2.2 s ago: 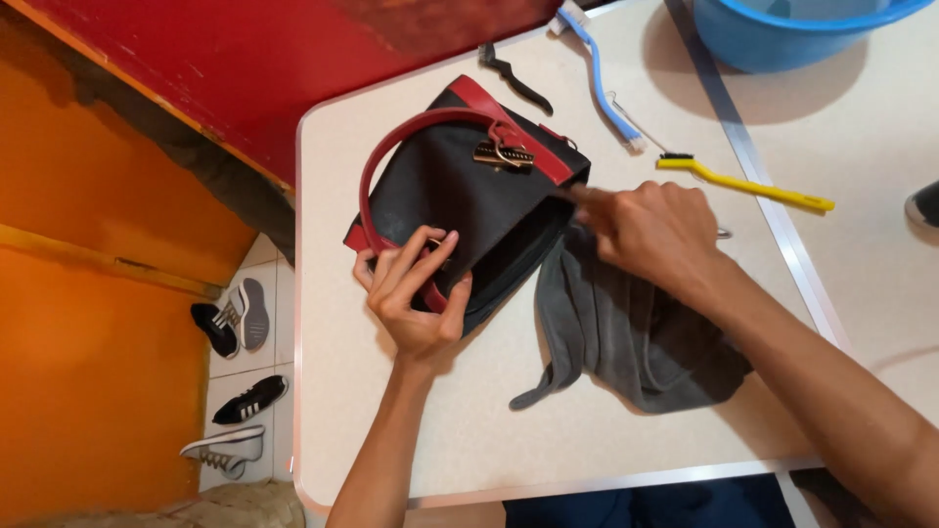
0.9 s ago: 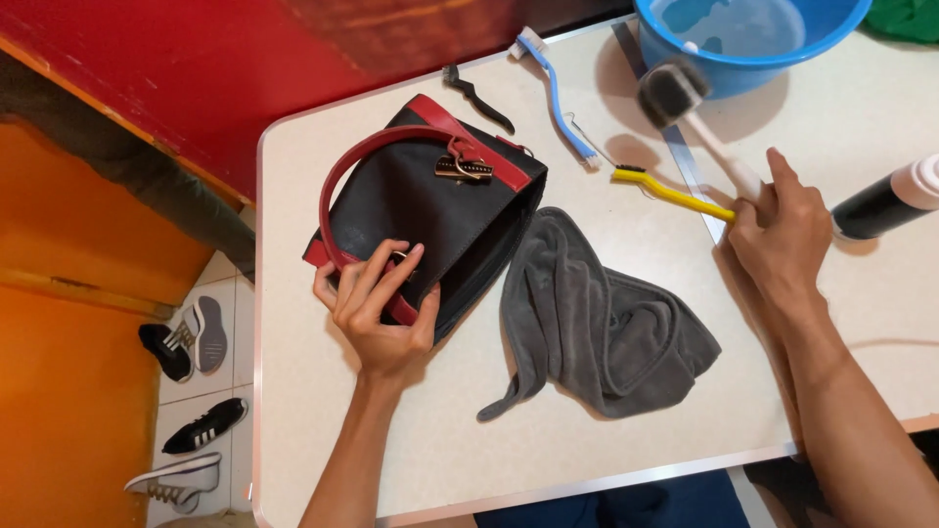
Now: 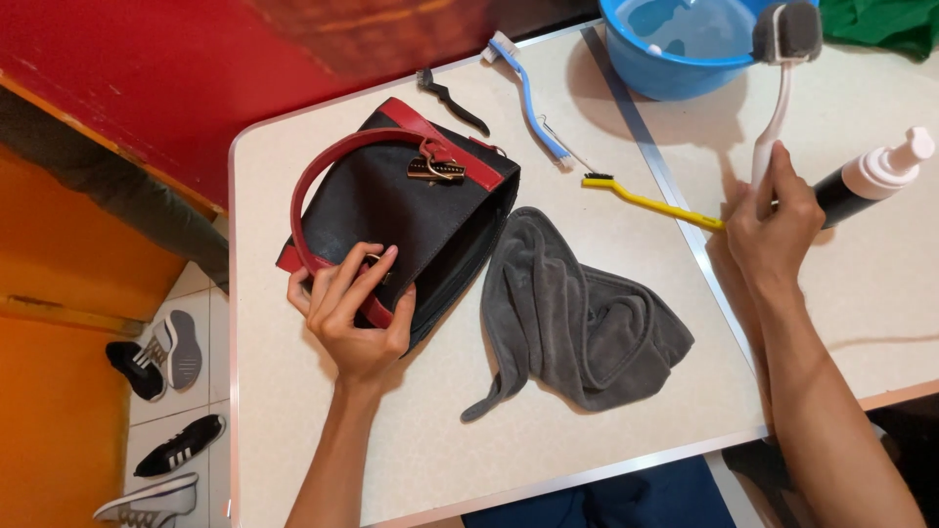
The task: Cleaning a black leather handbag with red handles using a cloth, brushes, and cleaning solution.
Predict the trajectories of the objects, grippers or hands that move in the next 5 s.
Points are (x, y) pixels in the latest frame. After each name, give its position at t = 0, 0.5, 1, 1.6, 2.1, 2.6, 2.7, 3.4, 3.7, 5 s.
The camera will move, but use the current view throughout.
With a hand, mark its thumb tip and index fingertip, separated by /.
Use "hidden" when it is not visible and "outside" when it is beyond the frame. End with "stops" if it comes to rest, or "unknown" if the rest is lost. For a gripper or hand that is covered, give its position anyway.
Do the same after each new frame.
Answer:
large white-handled brush with dark head: (776, 120) (742, 125) (747, 126) (756, 121) (643, 137) (639, 153) stops
right hand: (755, 187)/(778, 144) (742, 190)/(756, 148) (730, 180)/(767, 146) (749, 183)/(762, 140) (671, 180)/(659, 162) (590, 220)/(588, 212) (546, 263)/(551, 242) (568, 251)/(580, 206) (562, 266)/(553, 240) (611, 237)/(598, 222)

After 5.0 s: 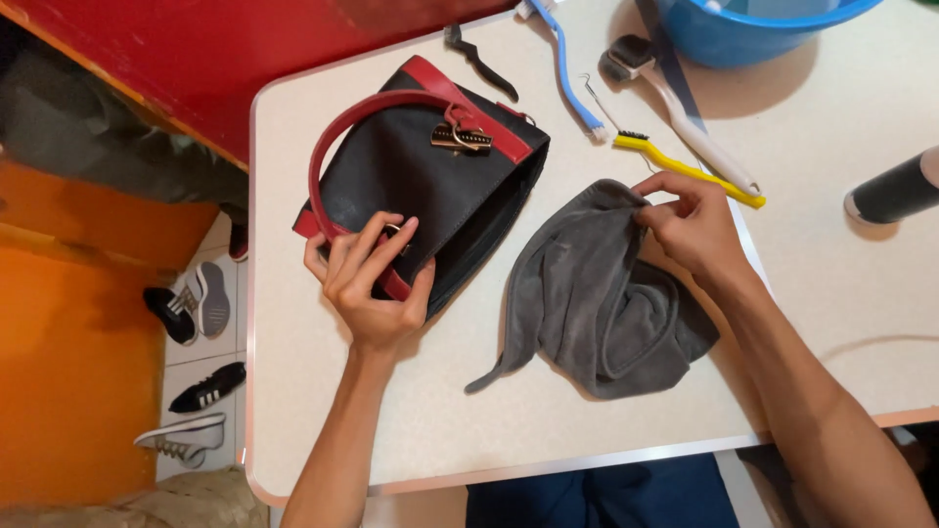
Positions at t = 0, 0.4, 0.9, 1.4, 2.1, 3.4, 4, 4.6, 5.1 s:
black leather handbag with red handles: (425, 185) (422, 185) (449, 178) (493, 178) (482, 175) (482, 186) (478, 174) (484, 173) (478, 163)
gray cleaning cloth: (605, 298) (597, 300) (608, 276) (582, 292) (562, 286) (599, 311) (578, 302) (586, 308) (548, 295)
left hand: (433, 257)/(416, 227) (428, 256)/(414, 227) (442, 245)/(426, 214) (489, 260)/(478, 229) (484, 261)/(475, 231) (455, 244)/(438, 216) (455, 241)/(438, 212) (467, 252)/(453, 226) (463, 256)/(452, 232)
right hand: (642, 212)/(628, 194) (624, 207)/(623, 194) (625, 200)/(644, 192) (492, 258)/(492, 248) (459, 267)/(458, 263) (478, 277)/(474, 278) (454, 262)/(461, 274) (460, 264)/(466, 263) (423, 215)/(432, 218)

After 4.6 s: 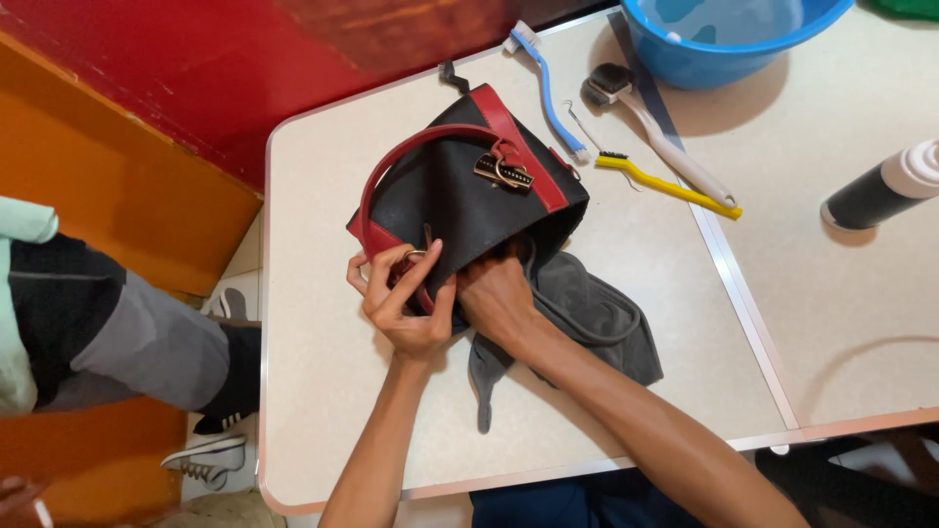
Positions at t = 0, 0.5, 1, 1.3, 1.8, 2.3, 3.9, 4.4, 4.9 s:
black leather handbag with red handles: (468, 198) (463, 189) (466, 190) (466, 188) (407, 205) (375, 196) (409, 197) (408, 191) (425, 208)
gray cleaning cloth: (575, 320) (539, 310) (545, 324) (540, 350) (613, 373) (606, 368) (609, 351) stops
black pump bottle with white top: (888, 188) (888, 188) (888, 188) (888, 188) (888, 188) (888, 188) (888, 188) (764, 213) (639, 239)
left hand: (456, 270)/(441, 246) (453, 273)/(441, 251) (450, 268)/(446, 242) (444, 267)/(440, 239) (377, 256)/(358, 237) (312, 262)/(303, 248) (392, 258)/(353, 220) (357, 241)/(335, 236) (399, 270)/(361, 255)
right hand: (456, 282)/(463, 280) (421, 238)/(430, 240) (467, 232)/(479, 237) (457, 283)/(466, 281) (545, 304)/(553, 306) (533, 292)/(535, 254) (484, 221)/(440, 210) (729, 139)/(765, 74) unknown

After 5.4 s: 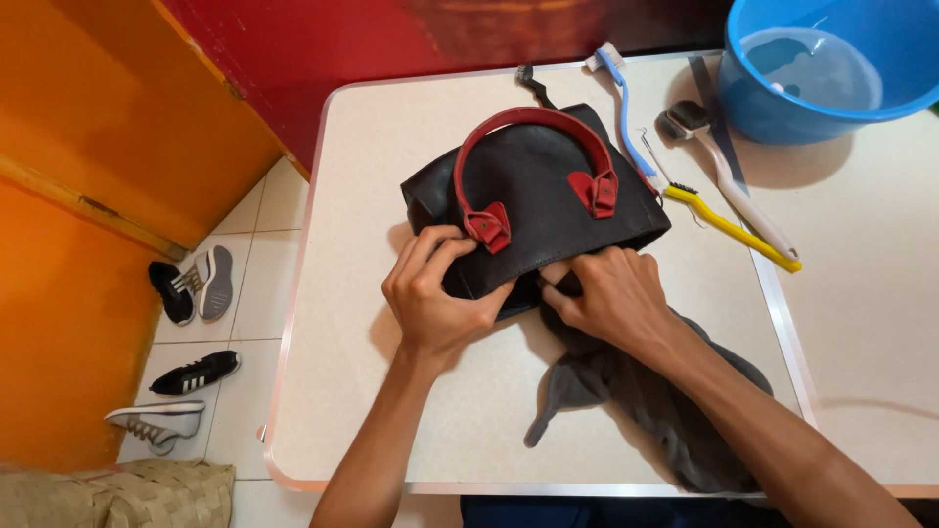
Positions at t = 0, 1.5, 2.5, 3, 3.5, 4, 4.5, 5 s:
large white-handled brush with dark head: (728, 183) (728, 183) (773, 309) (588, 287) (606, 293) (600, 288) (615, 272) (590, 291)
black pump bottle with white top: (565, 282) (920, 269) (860, 273) stops
left hand: (512, 266)/(478, 254) (502, 263)/(460, 249) (498, 252)/(464, 205) (508, 256)/(468, 212) (515, 261)/(475, 218) (520, 263)/(480, 219) (526, 266)/(486, 223) (518, 261)/(480, 221)
right hand: (540, 291)/(570, 282) (834, 244)/(843, 239) (820, 361)/(796, 324) (639, 337)/(598, 295) (680, 357)/(627, 301) (672, 360)/(624, 293) (669, 338)/(631, 276) (658, 360)/(610, 292)

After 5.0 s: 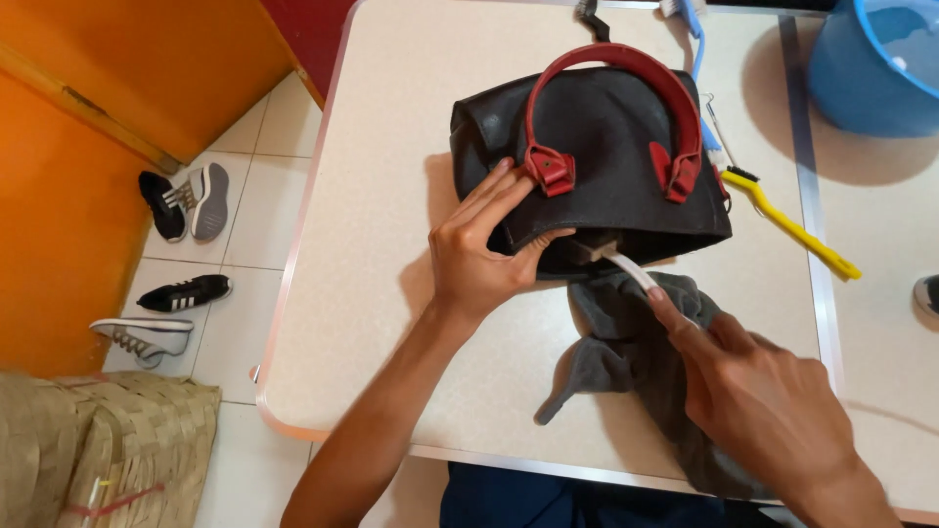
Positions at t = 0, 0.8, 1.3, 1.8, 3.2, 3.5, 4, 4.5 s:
black leather handbag with red handles: (588, 169) (609, 155) (612, 160) (598, 156) (579, 147) (586, 155) (579, 154) (578, 163)
large white-handled brush with dark head: (634, 271) (659, 241) (668, 239) (832, 320) outside (659, 230) (646, 246) (631, 247)
left hand: (568, 229)/(532, 176) (587, 238)/(554, 183) (583, 237)/(550, 182) (561, 215)/(525, 168) (524, 202)/(492, 159) (557, 215)/(526, 167) stops
right hand: (697, 356)/(657, 276) (655, 266)/(636, 249) (681, 279)/(656, 227) (936, 415)/(902, 351) outside (706, 308)/(670, 250) (710, 323)/(665, 272) (682, 306)/(647, 258)

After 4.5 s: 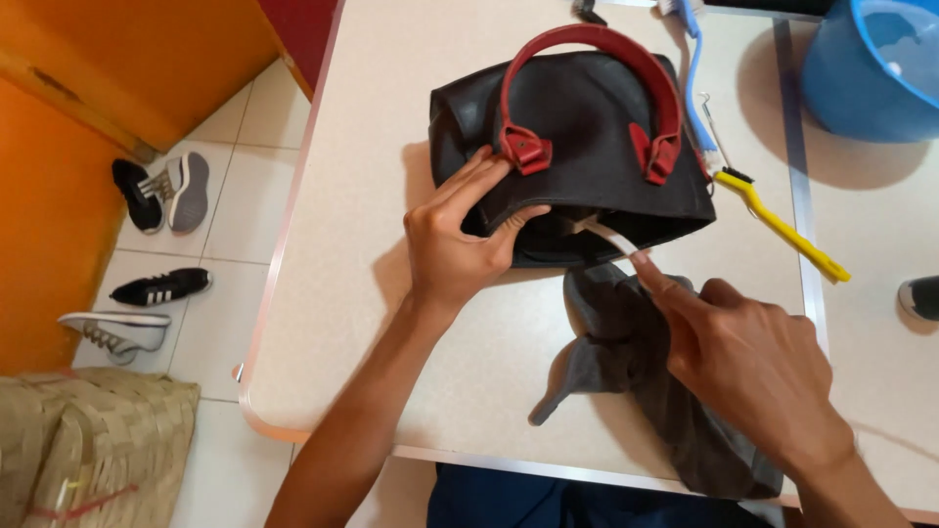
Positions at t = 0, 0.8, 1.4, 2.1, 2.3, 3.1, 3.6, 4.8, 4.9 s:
black leather handbag with red handles: (568, 155) (598, 157) (606, 156) (591, 156) (589, 164) (602, 156) (595, 173) (612, 158) (612, 153)
large white-handled brush with dark head: (619, 242) hidden hidden hidden hidden hidden (614, 262) (629, 232) (633, 232)
left hand: (547, 208)/(511, 163) (564, 220)/(535, 173) (576, 226)/(545, 176) (565, 220)/(535, 177) (568, 220)/(534, 178) (580, 223)/(547, 175) (568, 217)/(539, 173) (588, 228)/(558, 174) (589, 225)/(557, 174)
right hand: (669, 302)/(635, 254) (625, 257)/(619, 243) (635, 249)/(633, 250) (622, 248)/(607, 234) (683, 257)/(677, 245) (632, 241)/(620, 235) (659, 328)/(634, 286) (643, 257)/(636, 251) (666, 241)/(662, 243)

